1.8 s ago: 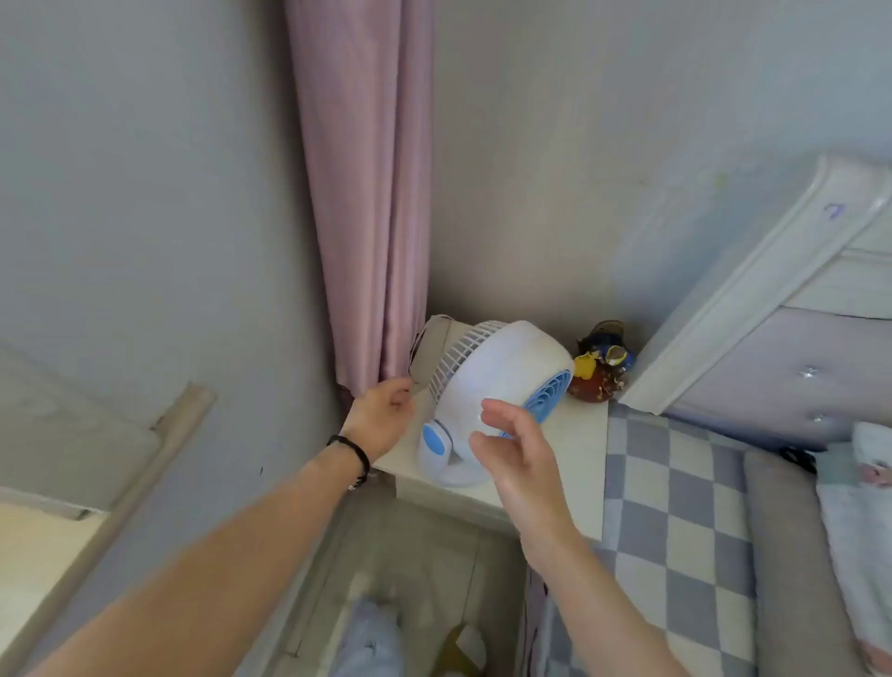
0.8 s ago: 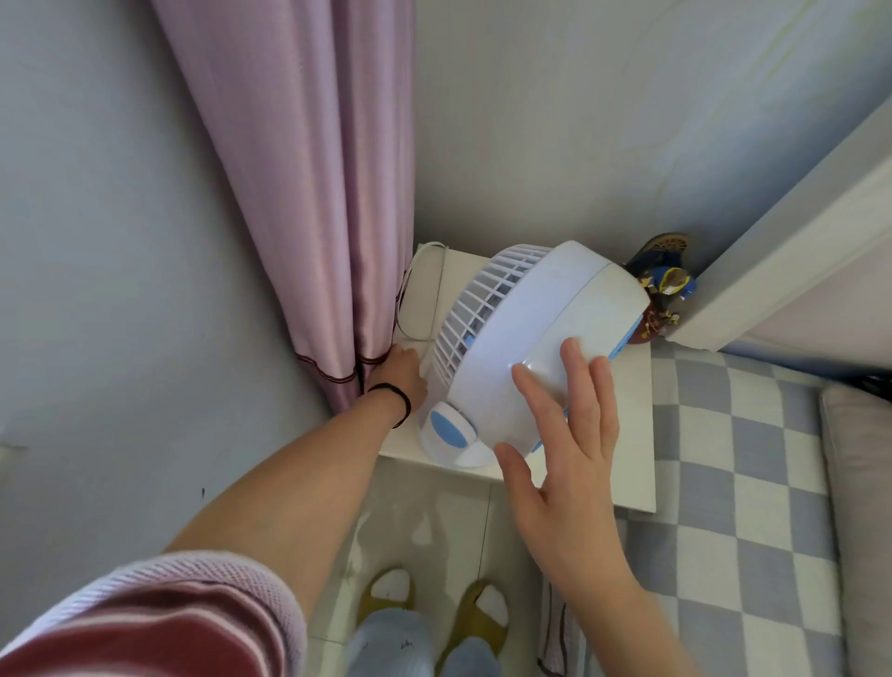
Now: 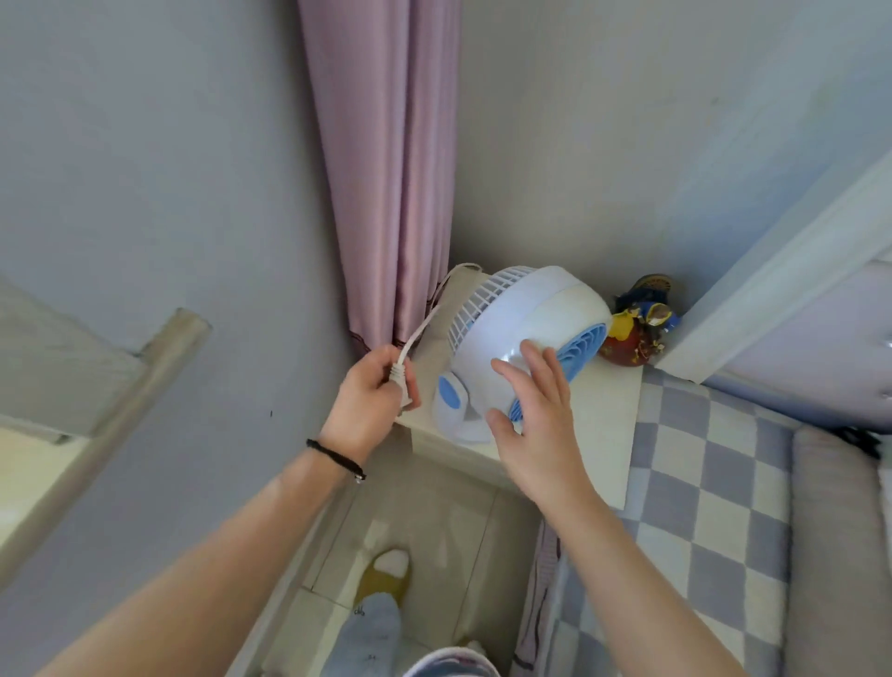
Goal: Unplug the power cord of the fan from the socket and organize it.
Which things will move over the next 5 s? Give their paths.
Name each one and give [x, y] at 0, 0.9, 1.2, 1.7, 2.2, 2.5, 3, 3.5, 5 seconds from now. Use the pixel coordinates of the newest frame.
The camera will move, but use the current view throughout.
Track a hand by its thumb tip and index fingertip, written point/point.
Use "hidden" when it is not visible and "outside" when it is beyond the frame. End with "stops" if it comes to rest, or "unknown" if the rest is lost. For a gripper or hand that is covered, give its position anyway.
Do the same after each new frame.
white power cord with plug: [415, 335] [432, 282] [394, 239] [491, 240] [423, 185] [341, 210] [342, 326] [419, 226] outside
left hand: [389, 386]/[411, 380] [353, 366]/[426, 354] [291, 119]/[356, 93] [471, 342]/[517, 323] [408, 236]/[419, 279] [297, 233]/[303, 280] [315, 332]/[316, 350] [376, 243]/[393, 262] outside
right hand: [491, 406]/[491, 359] [449, 314]/[442, 359] [457, 355]/[450, 406] [602, 229]/[598, 247] [476, 335]/[458, 282] [401, 390]/[388, 393] [407, 354]/[390, 355] [472, 333]/[449, 270] [477, 212]/[520, 153]

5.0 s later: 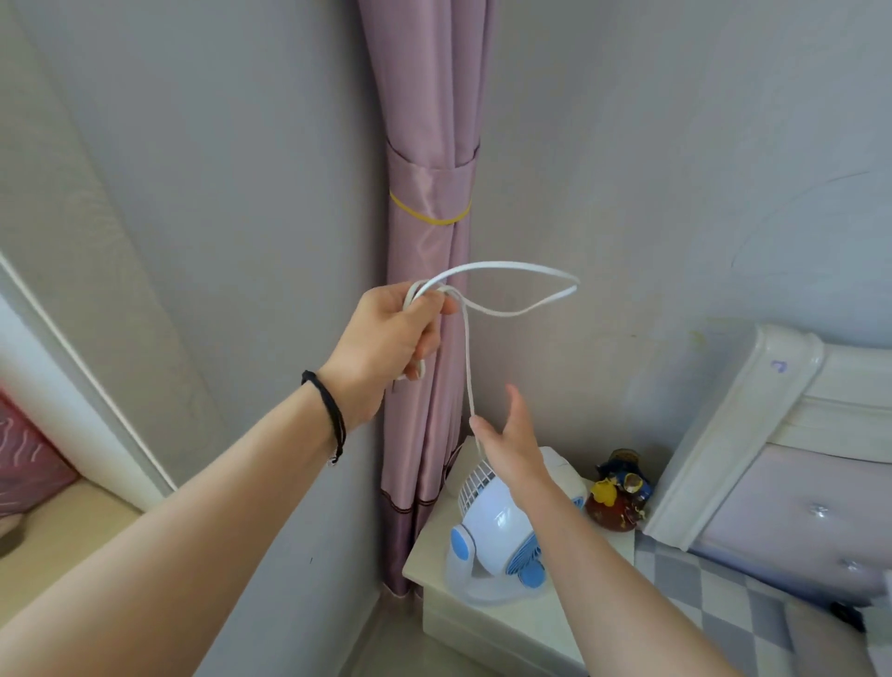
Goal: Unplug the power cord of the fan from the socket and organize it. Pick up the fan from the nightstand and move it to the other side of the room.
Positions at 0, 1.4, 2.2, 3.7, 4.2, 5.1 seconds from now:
white and blue desk fan: [509, 523] [509, 523] [509, 523] [511, 505] [498, 511] [542, 481]
white power cord with plug: [467, 286] [410, 414] [426, 485] [425, 567] [418, 572] [435, 527]
left hand: [435, 294]/[456, 311] [412, 426]/[409, 453] [445, 502]/[440, 515] [472, 582]/[460, 570] [452, 580]/[449, 571] [479, 528]/[464, 524]
right hand: [474, 414]/[499, 381] [439, 519]/[431, 525] [447, 500]/[443, 480] [538, 531]/[551, 507] [526, 546]/[533, 523] [581, 563]/[590, 537]

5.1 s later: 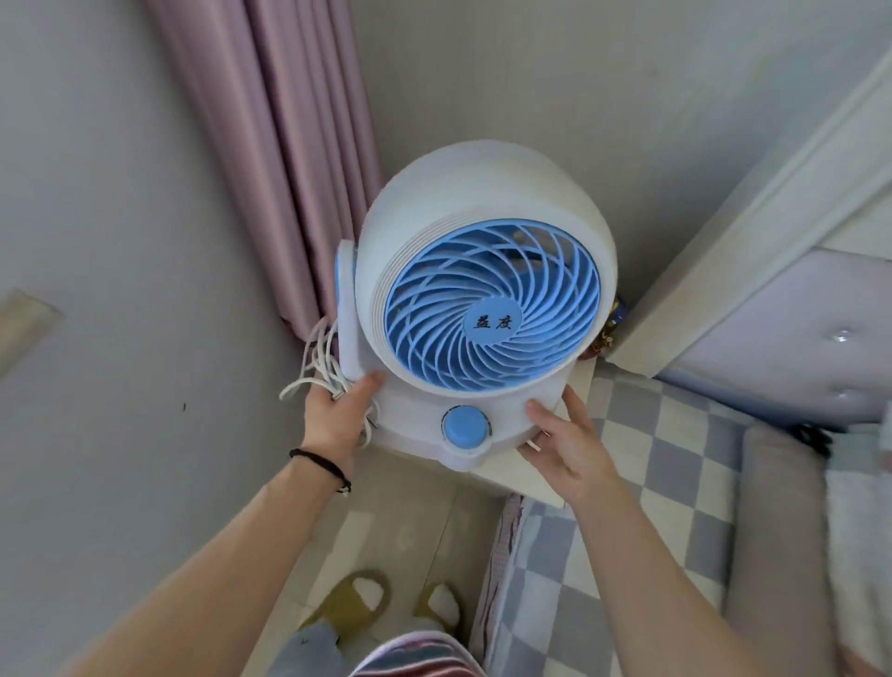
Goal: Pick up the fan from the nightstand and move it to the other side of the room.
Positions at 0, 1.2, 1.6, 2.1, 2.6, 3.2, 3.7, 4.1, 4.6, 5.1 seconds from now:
white and blue desk fan: [477, 307] outside hidden hidden hidden hidden hidden hidden hidden hidden
white power cord with plug: [323, 370] [708, 433] hidden hidden hidden hidden hidden hidden hidden hidden
left hand: [385, 369]/[370, 363] [786, 598]/[875, 481] unknown
right hand: [520, 407]/[538, 374] outside unknown

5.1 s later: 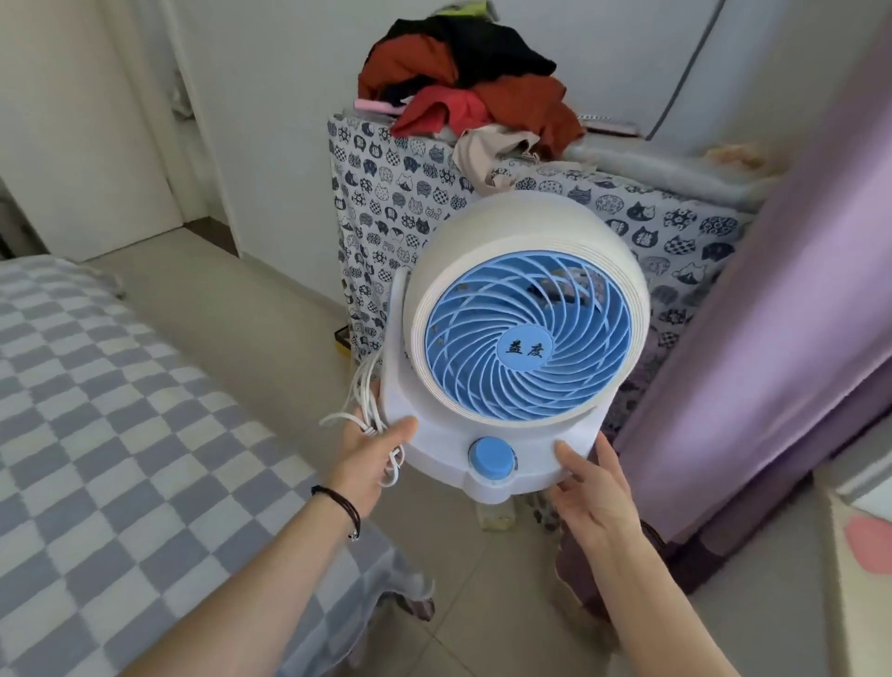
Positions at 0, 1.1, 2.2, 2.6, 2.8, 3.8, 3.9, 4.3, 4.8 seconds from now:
white and blue desk fan: [514, 345] [355, 215] [207, 170] [161, 152] [147, 145] [59, 117] [50, 115] [12, 117] outside
white power cord with plug: [367, 405] [281, 265] [150, 208] [102, 184] [92, 175] [18, 143] [7, 140] outside outside
left hand: [419, 423]/[402, 411] [324, 264]/[300, 256] [189, 205]/[160, 201] [139, 180]/[112, 180] [126, 174]/[101, 171] [47, 145]/[28, 136] [37, 144]/[18, 132] [5, 142]/outside outside
right hand: [549, 447]/[566, 415] [393, 263]/[396, 249] [247, 206]/[251, 205] [200, 187]/[206, 187] [186, 179]/[191, 180] [101, 145]/[105, 145] [92, 144]/[96, 144] [56, 141]/[57, 142] outside

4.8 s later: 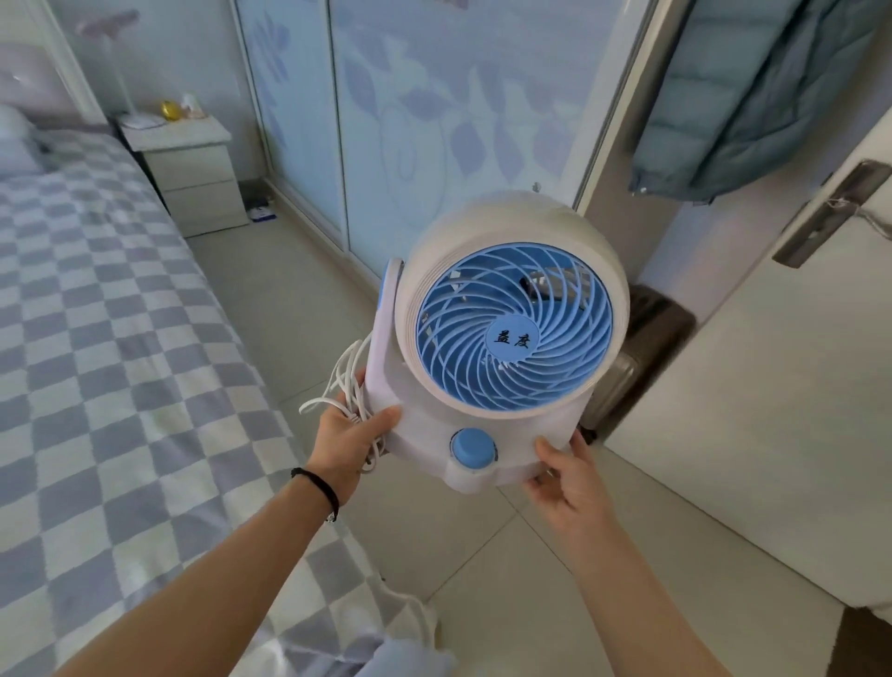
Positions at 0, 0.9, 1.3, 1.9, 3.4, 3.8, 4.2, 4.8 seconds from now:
white and blue desk fan: [502, 339] [395, 173] [369, 141] [303, 109] [215, 63] [197, 79] [181, 69] [165, 69]
white power cord with plug: [346, 391] [313, 216] [311, 179] [248, 140] [175, 75] [147, 88] [133, 74] [116, 70]
left hand: [403, 413]/[387, 369] [355, 222]/[335, 205] [347, 183]/[329, 169] [280, 142]/[263, 134] [198, 68]/[182, 82] [171, 87]/[157, 90] [155, 70]/[144, 81] [134, 78]/[127, 70]
right hand: [527, 440]/[546, 412] [429, 229]/[435, 221] [405, 184]/[408, 181] [337, 149]/[338, 141] [243, 93]/[247, 99] [225, 93]/[222, 93] [208, 86]/[208, 87] [189, 85]/[189, 83]

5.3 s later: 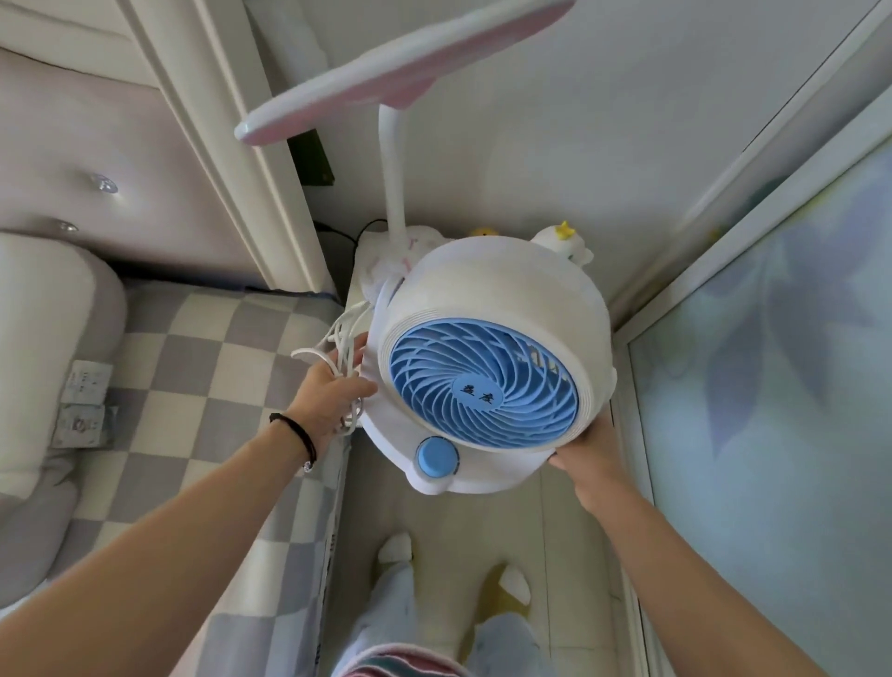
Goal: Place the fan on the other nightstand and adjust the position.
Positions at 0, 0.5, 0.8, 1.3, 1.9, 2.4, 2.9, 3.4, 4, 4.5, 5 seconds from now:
white and blue desk fan: [485, 363] [471, 339] [465, 341] [468, 341] [468, 341] [468, 341] [468, 341] [468, 341] [468, 341] [468, 341] [462, 352]
white power cord with plug: [341, 352] [347, 329] [344, 329] [280, 314] [316, 209] [622, 193] [805, 238] [812, 201] [692, 234] [658, 327] hidden
left hand: [378, 392]/[382, 342] [389, 361]/[388, 337] [380, 366]/[379, 351] [310, 342]/[309, 319] [312, 259]/[341, 226] [456, 197]/[498, 144] [724, 238]/[740, 213] [828, 187]/[790, 187] [652, 157]/[654, 155] [558, 202]/[561, 191] [381, 399]/[393, 358]
right hand: [523, 426]/[540, 391] [523, 395]/[539, 369] [519, 399]/[543, 369] [533, 427]/[523, 404] [274, 217]/[281, 225] [639, 157]/[642, 152] [825, 203]/[840, 200] [809, 172]/[815, 170] [679, 225]/[689, 226] [592, 245]/[589, 229] [497, 366]/[519, 291]

